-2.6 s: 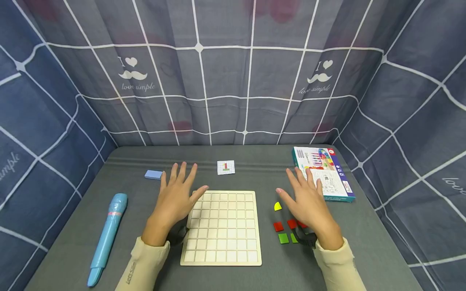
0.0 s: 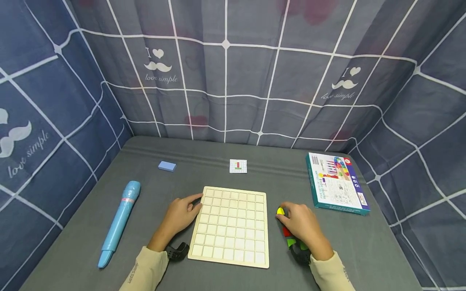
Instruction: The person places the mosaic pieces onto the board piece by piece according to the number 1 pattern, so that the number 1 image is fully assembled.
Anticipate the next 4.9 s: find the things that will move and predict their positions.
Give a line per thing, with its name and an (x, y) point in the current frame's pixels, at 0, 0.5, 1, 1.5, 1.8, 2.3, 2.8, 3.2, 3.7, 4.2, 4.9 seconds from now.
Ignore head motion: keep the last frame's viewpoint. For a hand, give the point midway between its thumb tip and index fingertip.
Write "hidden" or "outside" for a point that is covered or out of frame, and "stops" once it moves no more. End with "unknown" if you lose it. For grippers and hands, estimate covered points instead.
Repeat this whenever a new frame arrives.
yellow mosaic piece: (280, 212) (266, 207) (248, 204) (234, 203) (229, 201) (225, 201) stops
right hand: (277, 213) (262, 209) (244, 205) (230, 205) (224, 203) (221, 204) (221, 204) (222, 204) (229, 202) (248, 213) (278, 236)

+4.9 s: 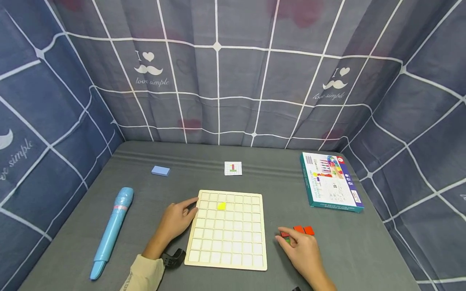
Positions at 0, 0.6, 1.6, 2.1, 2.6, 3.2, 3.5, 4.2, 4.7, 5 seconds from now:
red square mosaic piece: (284, 233) (284, 233) (284, 231) (285, 230) (282, 225) (273, 217) (265, 215) (250, 208) (238, 207) (235, 207)
right hand: (275, 237) (284, 236) (283, 236) (285, 235) (283, 229) (274, 220) (265, 216) (248, 210) (236, 210) (233, 210)

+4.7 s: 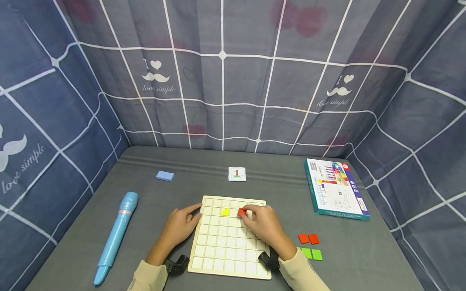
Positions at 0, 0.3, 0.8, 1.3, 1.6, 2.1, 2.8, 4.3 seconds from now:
right hand: (240, 216) (237, 215) (234, 214) (232, 214) (232, 214) (233, 214) (242, 219) (295, 234)

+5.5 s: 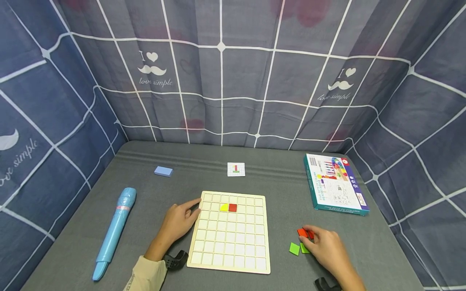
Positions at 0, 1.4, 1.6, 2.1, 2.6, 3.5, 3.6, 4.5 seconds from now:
red square mosaic piece: (302, 233) (296, 226) (294, 222) (279, 219) (264, 218) hidden hidden (263, 241)
right hand: (301, 235) (296, 227) (292, 225) (277, 223) (263, 221) (243, 223) (243, 221) (260, 247)

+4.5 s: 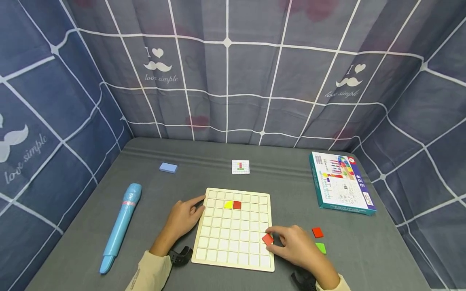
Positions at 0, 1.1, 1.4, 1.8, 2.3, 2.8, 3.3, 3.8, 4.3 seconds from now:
red square mosaic piece: (267, 239) (254, 225) (249, 222) (241, 217) (237, 214) stops
right hand: (264, 245) (251, 230) (246, 228) (239, 222) (235, 219) (233, 218) (233, 219) (239, 218) (265, 228)

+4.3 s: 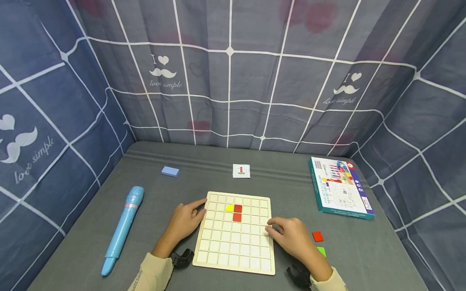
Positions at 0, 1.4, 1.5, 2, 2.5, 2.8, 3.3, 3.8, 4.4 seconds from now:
red square mosaic piece: (317, 236) (317, 236) (317, 236) (318, 236) (318, 236) (316, 233) (306, 227) (291, 225) (277, 221)
right hand: (265, 231) (317, 239) (317, 239) (317, 240) (316, 240) (314, 237) (304, 230) (288, 228) (273, 225)

